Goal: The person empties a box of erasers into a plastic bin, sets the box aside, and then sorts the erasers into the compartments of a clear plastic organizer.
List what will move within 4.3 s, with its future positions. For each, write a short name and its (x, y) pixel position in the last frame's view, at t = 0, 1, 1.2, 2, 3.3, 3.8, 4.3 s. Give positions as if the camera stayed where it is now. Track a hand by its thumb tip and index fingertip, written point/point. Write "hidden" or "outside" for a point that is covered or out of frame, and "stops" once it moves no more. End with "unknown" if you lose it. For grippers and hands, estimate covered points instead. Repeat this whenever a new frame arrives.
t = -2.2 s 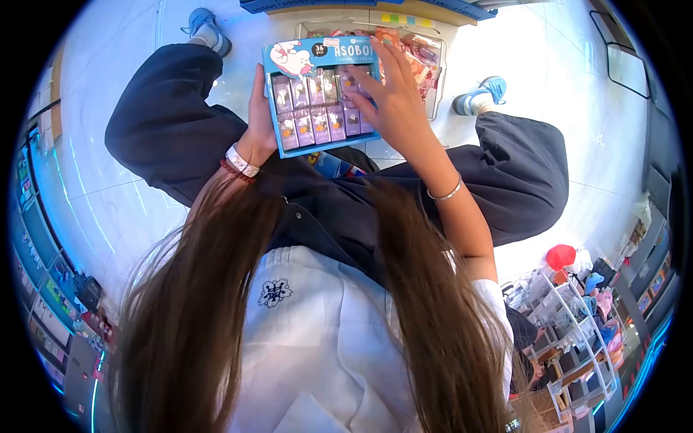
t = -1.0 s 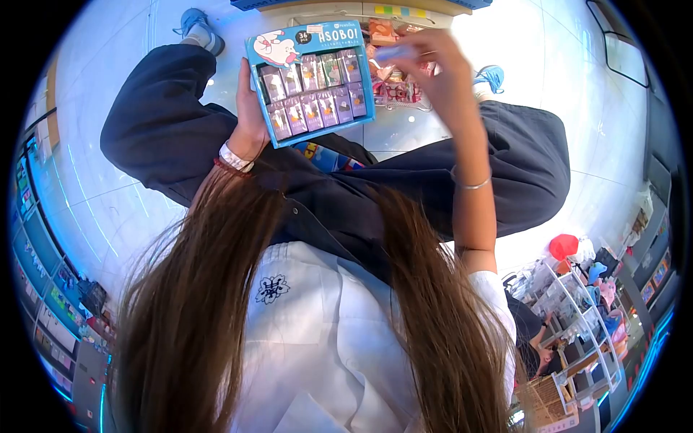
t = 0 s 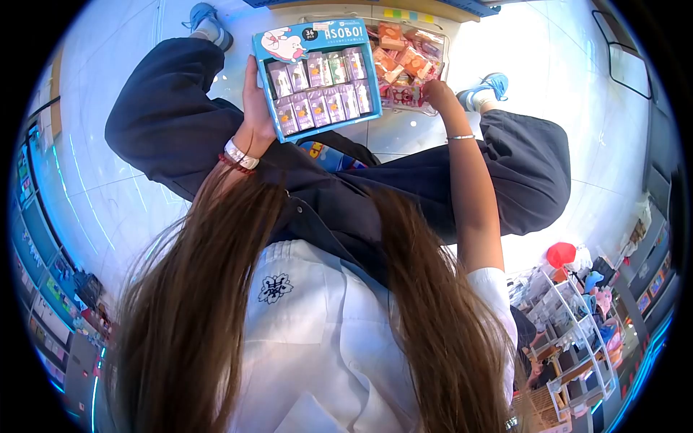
blue ASOBO eraser box: (317, 79) (327, 88) (326, 88) (327, 86) (319, 82) (321, 83) (330, 87)
purple eraser: (355, 64) (365, 73) (364, 72) (370, 68) (437, 94) (426, 91) hidden
purple eraser: (316, 71) (330, 80) (328, 78) (329, 78) (327, 71) (332, 71) (346, 76)
purple eraser: (298, 76) (311, 83) (309, 82) (311, 81) (310, 74) (315, 74) (329, 78)
purple eraser: (280, 80) (293, 85) (290, 85) (293, 85) (291, 82) (297, 80) (308, 82)
purple eraser: (363, 97) (371, 110) (370, 109) (370, 109) (364, 101) (364, 102) (373, 112)
purple eraser: (349, 101) (357, 112) (357, 112) (358, 111) (351, 104) (352, 105) (359, 113)
left hand: (252, 56)/(303, 47) (266, 55)/(319, 54) (263, 55)/(316, 52) (263, 56)/(317, 52) (251, 60)/(301, 53) (253, 59)/(305, 53) (267, 54)/(315, 55)
right hand: (427, 95)/(425, 90) (364, 74)/(368, 61) (362, 78)/(371, 69) (372, 72)/(379, 62) (437, 86)/(440, 85) (428, 84)/(425, 76) (356, 81)/(360, 64)

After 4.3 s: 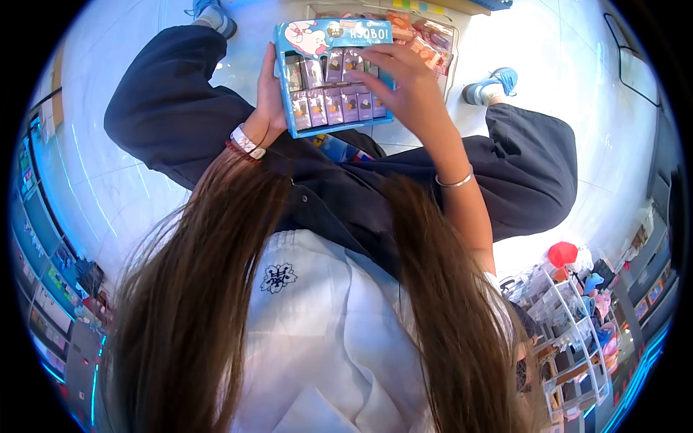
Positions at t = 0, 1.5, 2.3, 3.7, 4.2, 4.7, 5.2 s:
blue ASOBO eraser box: (336, 77) (323, 70) (335, 77) (329, 72) (334, 75) (338, 79) (339, 81)
purple eraser: (352, 66) (423, 74) hidden hidden hidden hidden hidden
purple eraser: (335, 67) (320, 57) (338, 68) (410, 70) hidden hidden hidden
purple eraser: (313, 71) (302, 63) (321, 69) (314, 64) (320, 67) (324, 72) (326, 75)
purple eraser: (379, 103) (371, 88) hidden (376, 92) (379, 97) hidden hidden
purple eraser: (365, 104) (356, 91) hidden (362, 94) (365, 99) hidden hidden
purple eraser: (350, 105) (340, 95) (352, 104) (347, 97) (350, 102) (353, 108) (352, 110)
left hand: (271, 42)/(321, 44) (252, 49)/(300, 38) (276, 46)/(326, 45) (259, 47)/(314, 42) (273, 45)/(320, 41) (275, 46)/(329, 46) (272, 47)/(329, 43)
right hand: (363, 71)/(367, 54) (412, 66)/(435, 72) (338, 81)/(342, 48) (406, 70)/(416, 59) (382, 60)/(389, 33) (335, 87)/(345, 52) (334, 91)/(342, 59)

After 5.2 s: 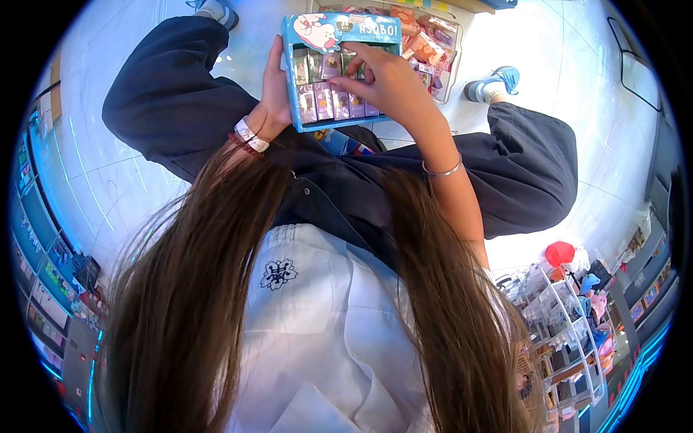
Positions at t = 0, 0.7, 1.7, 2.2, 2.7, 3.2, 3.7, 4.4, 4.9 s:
blue ASOBO eraser box: (343, 71) (309, 47) (326, 53) (342, 64) (336, 62) (323, 53) (321, 52) (327, 56) (327, 57)
purple eraser: (331, 65) (462, 28) hidden hidden hidden hidden hidden hidden hidden
purple eraser: hidden (365, 60) (375, 75) (387, 92) (388, 90) (454, 34) (438, 37) hidden hidden
purple eraser: hidden (350, 64) (361, 79) (373, 94) (369, 88) (368, 74) (366, 74) (367, 79) (369, 79)
purple eraser: (356, 102) (332, 70) (344, 81) (357, 96) (353, 90) (341, 81) (341, 80) (347, 85) (350, 84)
purple eraser: (340, 102) (315, 74) (327, 83) (340, 96) (337, 91) (323, 85) (323, 84) (329, 89) (333, 87)
purple eraser: (324, 102) (297, 79) (310, 87) (323, 98) (319, 94) (305, 89) (304, 88) (310, 93) (315, 90)
purple eraser: (307, 104) (279, 86) (292, 91) (307, 100) (302, 96) (287, 95) (286, 93) (293, 97) (297, 94)
green eraser: hidden (350, 27) (364, 41) (379, 56) (375, 53) (362, 40) (358, 41) (366, 42) (364, 44)
left hand: (276, 35)/(334, 34) (237, 30)/(282, 15) (257, 26)/(312, 21) (279, 31)/(330, 31) (277, 32)/(324, 29) (250, 34)/(301, 21) (256, 34)/(302, 23) (257, 30)/(314, 25) (258, 30)/(313, 26)
right hand: (339, 81)/(348, 49) (470, 32)/(473, 29) (380, 69)/(374, 50) (388, 96)/(382, 68) (390, 89)/(388, 68) (454, 29)/(457, 28) (446, 44)/(447, 33) (367, 78)/(367, 56) (374, 83)/(376, 65)

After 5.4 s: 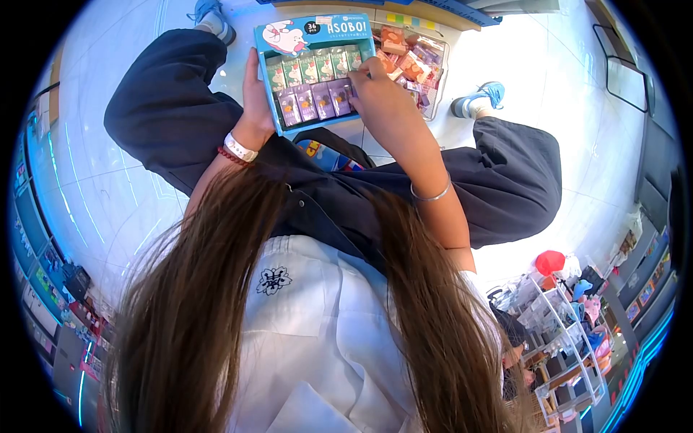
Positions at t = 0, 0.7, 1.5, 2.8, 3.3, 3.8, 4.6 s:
blue ASOBO eraser box: (318, 74) (313, 71) (242, 38) (280, 53) (296, 63) (290, 61) (315, 73)
purple eraser: (354, 92) (380, 68) hidden hidden hidden hidden hidden
purple eraser: (339, 97) (337, 92) (277, 44) (310, 72) (324, 86) (322, 82) (334, 97)
purple eraser: (323, 101) (319, 96) (260, 56) (293, 79) (306, 92) (301, 90) (321, 102)
purple eraser: (306, 104) (302, 101) (244, 67) (277, 86) (288, 97) (283, 97) (304, 106)
purple eraser: (289, 108) (285, 105) (228, 79) (260, 95) (272, 104) (265, 104) (287, 111)
green eraser: (353, 60) (348, 55) (276, 9) (314, 36) (334, 48) (329, 44) (350, 54)
left hand: (253, 50)/(302, 42) (251, 47)/(298, 40) (175, 52)/(204, 22) (209, 49)/(260, 30) (229, 47)/(281, 32) (220, 51)/(269, 30) (245, 49)/(301, 38)
right hand: (357, 96)/(357, 78) (384, 72)/(385, 58) (342, 68)/(359, 71) (182, 242)/(174, 235) outside outside (336, 95)/(334, 76)

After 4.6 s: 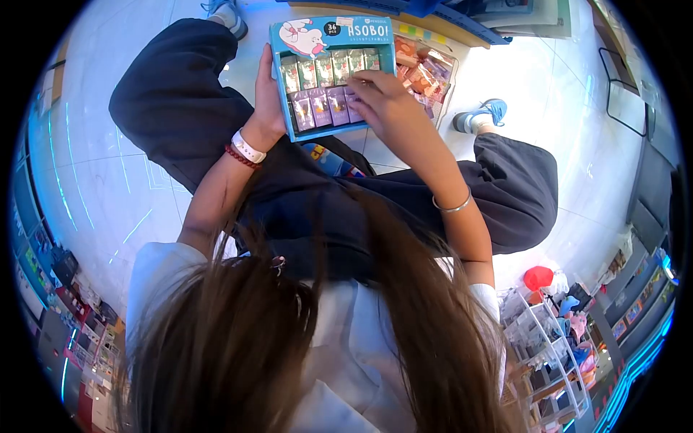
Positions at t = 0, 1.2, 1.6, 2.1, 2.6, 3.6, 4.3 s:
blue ASOBO eraser box: (335, 77) (284, 45) (287, 45) (326, 69) (331, 72) (241, 41) (344, 76)
purple eraser: (354, 103) (441, 107) (438, 103) hidden hidden hidden hidden
purple eraser: (338, 106) (295, 64) (298, 66) (330, 99) (336, 103) (336, 86) hidden
purple eraser: (321, 108) (277, 71) (280, 74) (312, 101) (317, 104) (243, 64) (332, 108)
purple eraser: (303, 111) (259, 80) (262, 83) (295, 105) (298, 107) (226, 78) (312, 112)
green eraser: (371, 62) (319, 21) (323, 23) (366, 53) (370, 59) hidden (380, 66)
left hand: (268, 44)/(325, 40) (225, 42)/(254, 25) (226, 42)/(256, 26) (260, 42)/(315, 32) (265, 39)/(320, 36) (174, 50)/(202, 24) (277, 46)/(329, 43)
right hand: (356, 102)/(356, 83) (437, 104)/(442, 99) (434, 99)/(441, 96) (380, 75)/(379, 58) (345, 112)/(343, 85) (330, 86)/(339, 81) (371, 112)/(365, 92)

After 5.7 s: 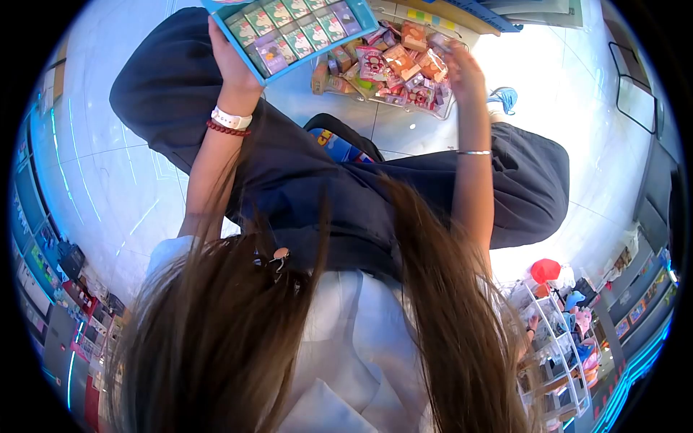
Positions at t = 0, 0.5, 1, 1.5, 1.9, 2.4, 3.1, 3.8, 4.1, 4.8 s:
blue ASOBO eraser box: (292, 24) (293, 22) (318, 33) (333, 47) (317, 32) (322, 35) (332, 45) (335, 47) (327, 43) (320, 35)
purple eraser: (446, 54) (336, 73) hidden hidden hidden hidden hidden hidden hidden hidden
purple eraser: (275, 52) (271, 59) (296, 70) (310, 67) (473, 34) (443, 63) hidden hidden hidden hidden
green eraser: hidden outside (358, 18) (373, 33) (360, 18) (363, 24) (371, 33) (368, 38) (369, 37) (458, 41)
left hand: (220, 13)/outside (217, 22)/(258, 1) (248, 12)/(303, 0) (260, 20)/(314, 12) (242, 18)/(294, 1) (246, 19)/(300, 5) (258, 12)/(318, 11) (268, 15)/(321, 20) (261, 15)/(314, 16) (247, 18)/(298, 6)
right hand: (454, 44)/(452, 41) (330, 71)/(333, 64) (397, 4)/outside (305, 79)/(317, 48) (481, 30)/(484, 34) (448, 48)/(444, 52) (378, 31)/(375, 13) (381, 39)/(375, 22) (390, 42)/(384, 22) (466, 43)/(471, 45)

